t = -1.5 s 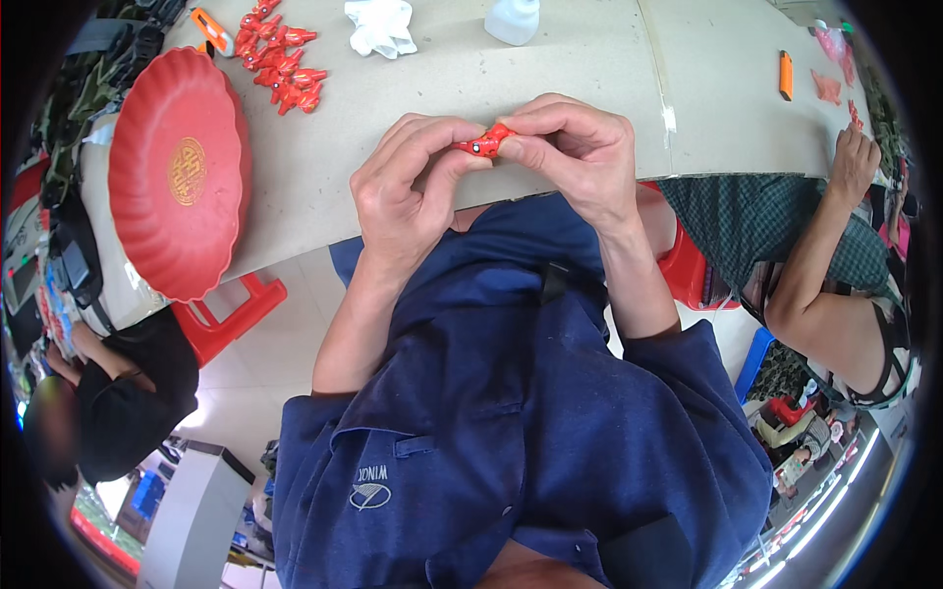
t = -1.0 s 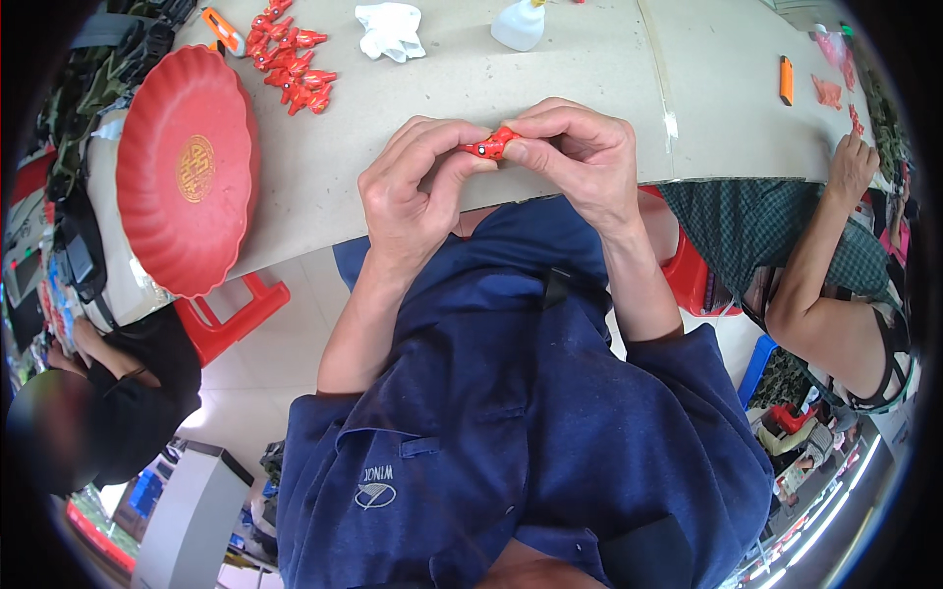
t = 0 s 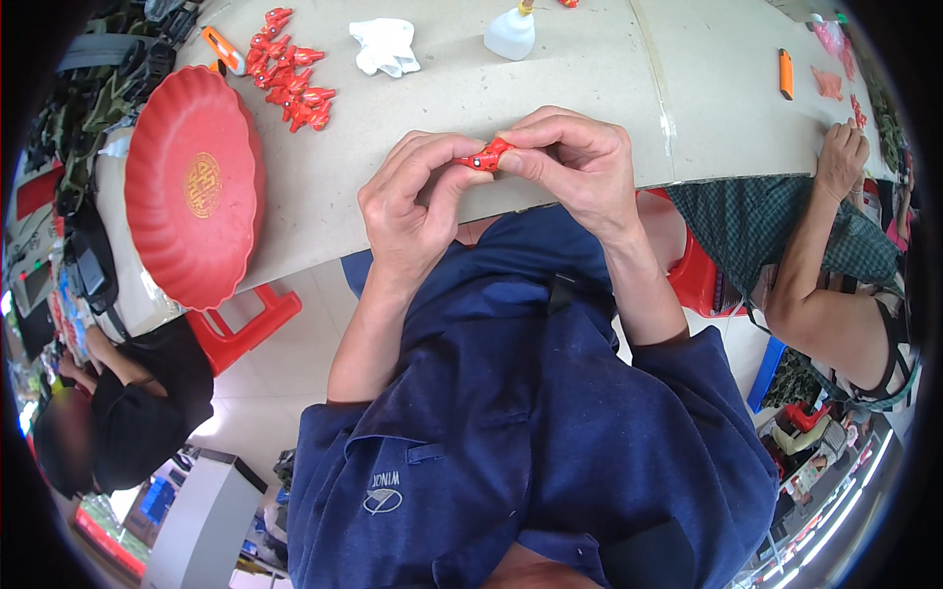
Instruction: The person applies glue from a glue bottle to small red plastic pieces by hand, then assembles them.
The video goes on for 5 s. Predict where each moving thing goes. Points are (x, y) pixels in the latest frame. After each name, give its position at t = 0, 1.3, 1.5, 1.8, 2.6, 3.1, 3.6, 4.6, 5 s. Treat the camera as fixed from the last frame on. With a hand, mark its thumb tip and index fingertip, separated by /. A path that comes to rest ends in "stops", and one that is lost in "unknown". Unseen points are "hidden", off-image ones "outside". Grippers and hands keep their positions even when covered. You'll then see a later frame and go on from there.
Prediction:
small red plastic figure: (485, 158) (482, 135) (488, 138) (510, 147) (563, 76) hidden hidden hidden hidden
glue bottle with yellow nozzle: (510, 34) (510, 34) (510, 34) (510, 34) (510, 34) (510, 34) (541, 36) (547, 166) (528, 165)
red plastic head piece: hidden outside outside outside outside outside (465, 24) (432, 142) (432, 145)
right hand: (507, 156)/(501, 141) (507, 138)/(506, 118) (510, 145)/(507, 122) (526, 154)/(518, 128) (590, 75)/(583, 63) outside (533, 66)/(539, 25) (522, 195)/(533, 136) (508, 188)/(521, 133)

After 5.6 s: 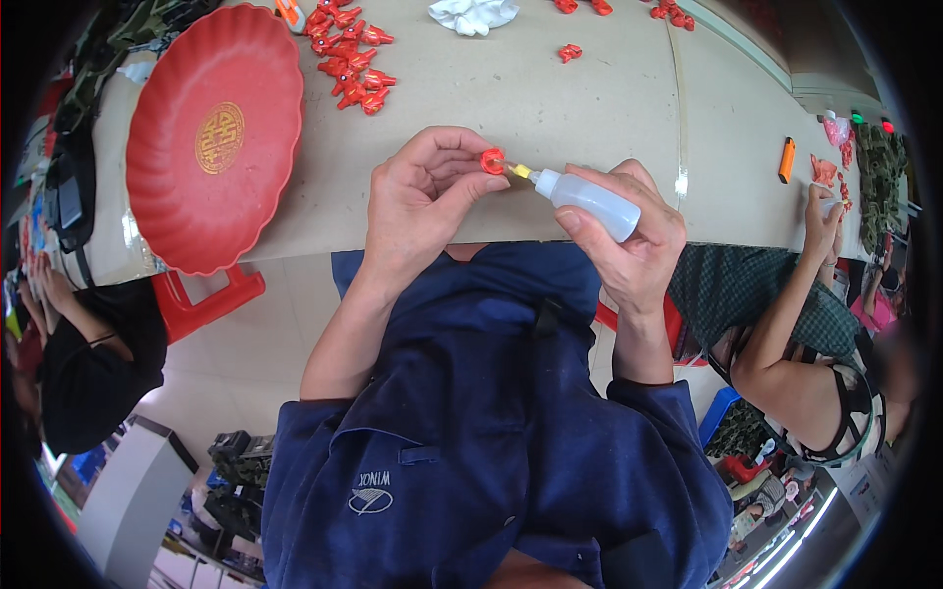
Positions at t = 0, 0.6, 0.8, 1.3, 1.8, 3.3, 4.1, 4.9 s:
glue bottle with yellow nozzle: (586, 203) (594, 201) (594, 203) (595, 208) (601, 207) (565, 98) stops
red plastic head piece: (492, 161) (492, 158) (490, 160) (486, 156) (486, 158) (548, 199) (542, 202) (536, 205)
red plastic body piece: (569, 53) (569, 53) (569, 53) (569, 53) (569, 53) (583, 194) (565, 193) (554, 197)
left hand: (496, 176)/(488, 145) (503, 174)/(484, 146) (500, 173)/(483, 146) (491, 168)/(478, 139) (491, 168)/(480, 139) (550, 217)/(546, 180) (537, 214)/(536, 187) (522, 203)/(533, 189)

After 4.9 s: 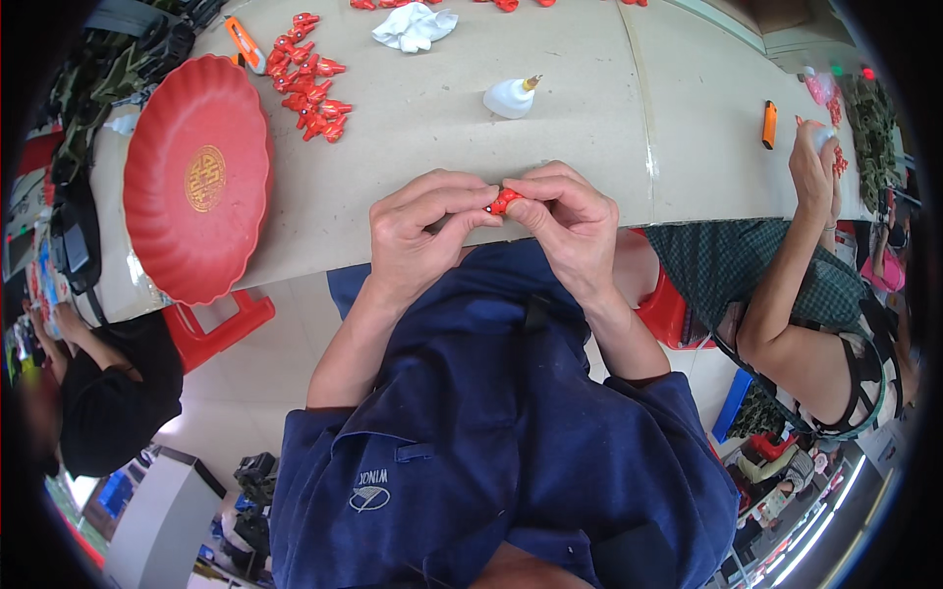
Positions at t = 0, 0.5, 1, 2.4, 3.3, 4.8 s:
red plastic head piece: (495, 208) (494, 206) (493, 206) (492, 204) (481, 193) (485, 195)
left hand: (485, 207)/(491, 192) (483, 205)/(492, 193) (479, 205)/(490, 193) (479, 203)/(490, 191) (472, 198)/(484, 174) (470, 191)/(484, 181)

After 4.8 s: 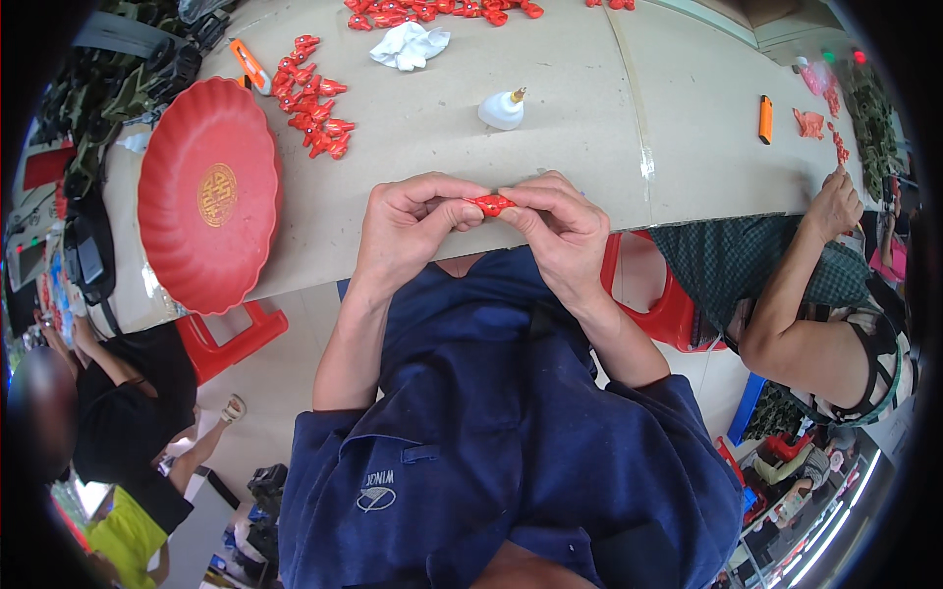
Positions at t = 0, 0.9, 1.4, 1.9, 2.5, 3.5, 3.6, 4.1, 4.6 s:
red plastic head piece: (485, 205) (483, 203) (481, 202) (484, 202) (487, 205) (519, 193) (522, 191) (485, 201) (486, 213)
red plastic body piece: (502, 203) (501, 202) (500, 202) (503, 201) (505, 205) (533, 192) (536, 191) (504, 199) (507, 213)
right hand: (504, 209)/(503, 193) (505, 207)/(501, 192) (503, 206)/(501, 193) (504, 208)/(503, 192) (508, 208)/(508, 196) (533, 196)/(528, 184) (538, 195)/(531, 183) (507, 205)/(504, 189) (513, 225)/(514, 203)

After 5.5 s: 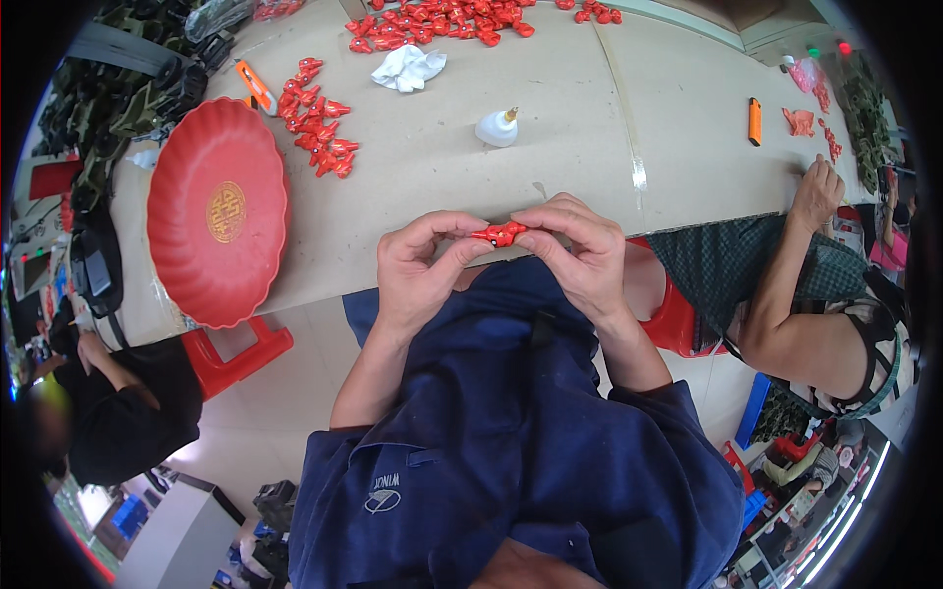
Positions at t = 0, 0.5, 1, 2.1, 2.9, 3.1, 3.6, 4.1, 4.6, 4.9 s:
left hand: (480, 243)/(477, 223) (479, 238)/(481, 220) (476, 234)/(481, 219) (484, 229)/(491, 211) stops

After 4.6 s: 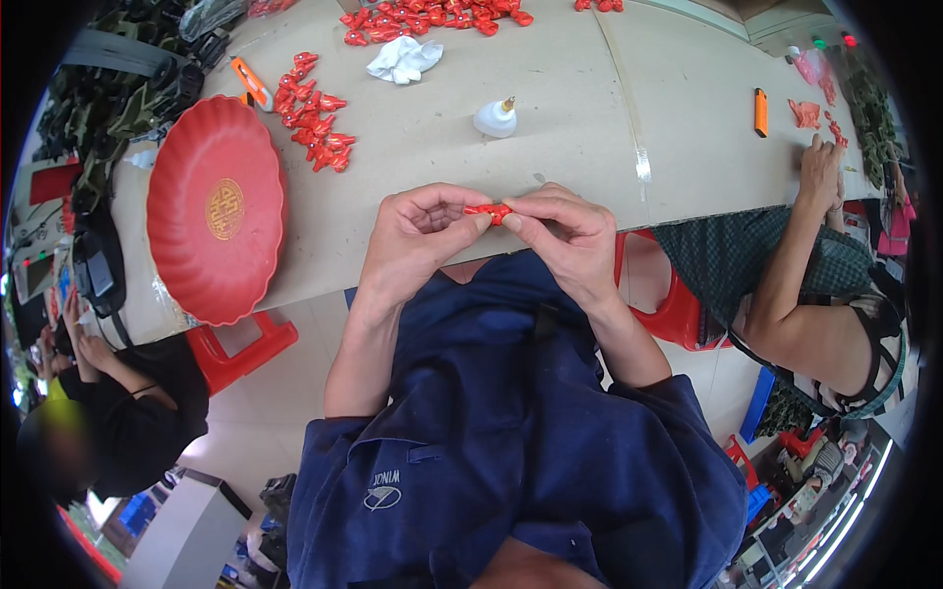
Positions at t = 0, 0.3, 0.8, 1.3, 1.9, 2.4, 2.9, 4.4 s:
glue bottle with yellow nozzle: (495, 119) (495, 119) (495, 119) (495, 119) (495, 119) (495, 119) (544, 136) (546, 226)
red plastic head piece: (483, 212) (484, 211) (484, 206) (498, 197) outside stops
red plastic body piece: (502, 212) (503, 211) (501, 208) (518, 198) outside stops
red plastic head piece: hidden hidden hidden hidden hidden hidden (386, 180) (453, 197)
left hand: (481, 218)/(488, 199) (482, 216)/(489, 198) (478, 215)/(485, 197) (482, 215)/(486, 190) (462, 200)/(475, 187) (358, 161)/(341, 132) (388, 185)/(376, 162) (435, 204)/(445, 180)
right hand: (512, 221)/(508, 203) (512, 221)/(507, 203) (510, 218)/(504, 199) (524, 210)/(521, 192) outside (496, 156)/(499, 101) (536, 150)/(542, 120) (523, 248)/(540, 203)

